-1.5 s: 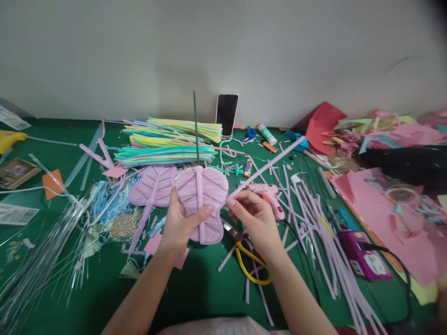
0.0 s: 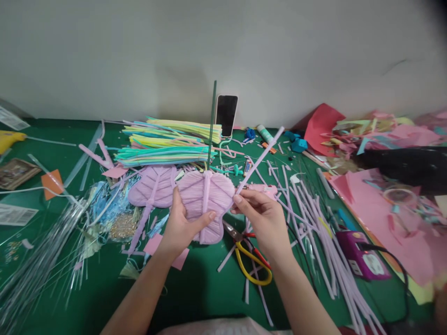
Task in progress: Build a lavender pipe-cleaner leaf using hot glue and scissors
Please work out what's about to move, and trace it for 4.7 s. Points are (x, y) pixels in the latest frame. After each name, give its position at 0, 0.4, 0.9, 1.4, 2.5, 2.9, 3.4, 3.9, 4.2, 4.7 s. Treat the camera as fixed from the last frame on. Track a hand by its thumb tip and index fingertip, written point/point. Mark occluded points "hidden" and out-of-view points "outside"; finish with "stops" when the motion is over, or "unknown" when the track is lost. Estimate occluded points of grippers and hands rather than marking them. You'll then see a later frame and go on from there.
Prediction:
lavender pipe-cleaner leaf with green wire stem: (206, 204) (208, 205) (209, 206) (209, 208) (212, 212) (212, 212) (215, 217) (214, 220) (208, 219) (200, 201)
left hand: (214, 208)/(185, 180) (214, 211)/(182, 181) (216, 215)/(192, 180) (215, 216)/(191, 181) (217, 219)/(193, 184) (217, 220)/(196, 185) (221, 230)/(203, 189) (221, 230)/(204, 189) (215, 227)/(201, 191) (192, 171)/(204, 177)
right hand: (233, 197)/(232, 194) (233, 196)/(230, 194) (236, 196)/(231, 187) (237, 197)/(236, 187) (240, 198)/(234, 193) (241, 199)/(231, 189) (241, 203)/(233, 197) (237, 203)/(232, 202) (230, 201)/(227, 203) (234, 187)/(236, 190)

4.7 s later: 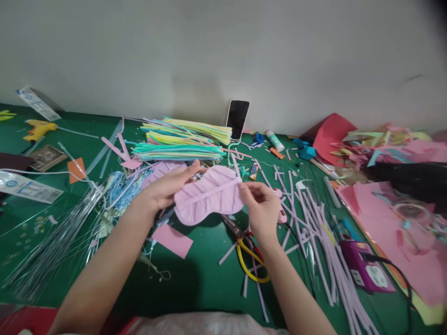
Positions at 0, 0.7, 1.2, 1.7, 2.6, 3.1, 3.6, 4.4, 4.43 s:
lavender pipe-cleaner leaf with green wire stem: (209, 194) (227, 184) (219, 185) (217, 180) (221, 178) (209, 176) (194, 172) (204, 181) (204, 181)
pink hot glue gun: (275, 198) (275, 198) (275, 198) (275, 198) (275, 198) (275, 198) (275, 198) (275, 198) (265, 191)
left hand: (204, 164)/(214, 172) (198, 184)/(195, 193) (192, 171)/(193, 180) (197, 151)/(193, 156) (211, 168)/(209, 159) (219, 193)/(198, 163) (190, 177)/(191, 172) (198, 185)/(191, 184) (197, 184)/(191, 183)
right hand: (241, 183)/(242, 187) (261, 191)/(261, 193) (244, 201)/(245, 205) (228, 207)/(230, 210) (229, 210)/(229, 210) (225, 210)/(226, 213) (231, 221)/(232, 212) (259, 196)/(253, 198) (265, 192)/(260, 195)

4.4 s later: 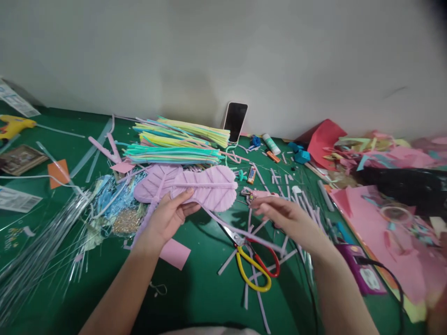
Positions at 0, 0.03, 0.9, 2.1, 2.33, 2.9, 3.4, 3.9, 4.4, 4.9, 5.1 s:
lavender pipe-cleaner leaf with green wire stem: (203, 187) (203, 187) (207, 181) (205, 176) stops
pink hot glue gun: (265, 198) (266, 198) (267, 201) (258, 202) (253, 202) (254, 202) (255, 201) (260, 200) (256, 200) (260, 200) (260, 200)
right hand: (261, 204)/(253, 204) (267, 200)/(260, 201) (255, 208)/(266, 212) (245, 210)/(255, 220) (242, 210)/(250, 220) (244, 211)/(252, 222) (245, 212)/(254, 224) (249, 211)/(256, 221) stops

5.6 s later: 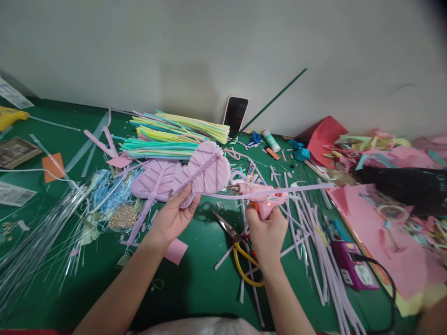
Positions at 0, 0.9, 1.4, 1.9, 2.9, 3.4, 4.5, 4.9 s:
lavender pipe-cleaner leaf with green wire stem: (201, 173) (203, 174) (204, 175) (208, 181) (211, 184) (210, 183) (205, 179) (204, 177)
pink hot glue gun: (262, 195) (267, 192) (272, 192) (278, 189) (276, 188) (278, 189) (275, 193) (272, 194)
left hand: (187, 192)/(186, 186) (189, 192)/(188, 186) (190, 193)/(189, 186) (193, 196)/(190, 190) (194, 198)/(192, 193) (193, 197)/(191, 191) (189, 194)/(189, 188) (188, 193)/(188, 186)
right hand: (251, 206)/(258, 217) (257, 203)/(263, 214) (261, 204)/(270, 218) (261, 197)/(271, 210) (263, 198)/(269, 210) (264, 200)/(271, 212) (263, 203)/(270, 214) (261, 207)/(267, 214)

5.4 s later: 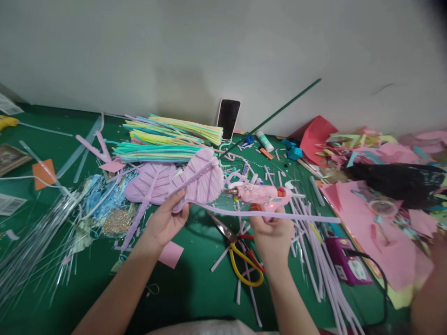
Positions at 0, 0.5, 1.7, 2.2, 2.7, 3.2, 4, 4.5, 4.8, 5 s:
pink hot glue gun: (262, 195) (258, 197) (253, 200) (249, 200) (242, 202) (230, 203) (245, 202) stops
left hand: (182, 195)/(182, 188) (182, 193)/(181, 186) (182, 195)/(182, 187) (181, 194)/(183, 187) (180, 195)/(180, 189) (178, 194)/(178, 187) (192, 194)/(184, 194) (194, 197)/(186, 195) stops
right hand: (254, 210)/(267, 223) (250, 210)/(264, 227) (246, 211)/(256, 225) (243, 212)/(253, 227) (235, 215)/(244, 226) (224, 208)/(229, 217) (255, 196)/(252, 194) (256, 192)/(255, 189) (257, 191)/(256, 189) (259, 194)/(257, 193)

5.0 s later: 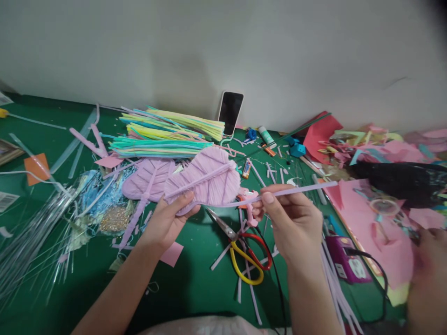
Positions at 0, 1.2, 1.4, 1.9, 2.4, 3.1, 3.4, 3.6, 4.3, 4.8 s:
lavender pipe-cleaner leaf with green wire stem: (204, 179) (207, 184) (207, 185) (209, 185) stops
right hand: (264, 194)/(261, 192) (262, 185)/(259, 183) (261, 186)/(258, 183) (252, 187)/(263, 176) (250, 192)/(254, 179) (252, 196)/(247, 177) (251, 195)/(247, 178) (251, 195)/(249, 184) (251, 196)/(247, 189) (250, 197)/(245, 190)

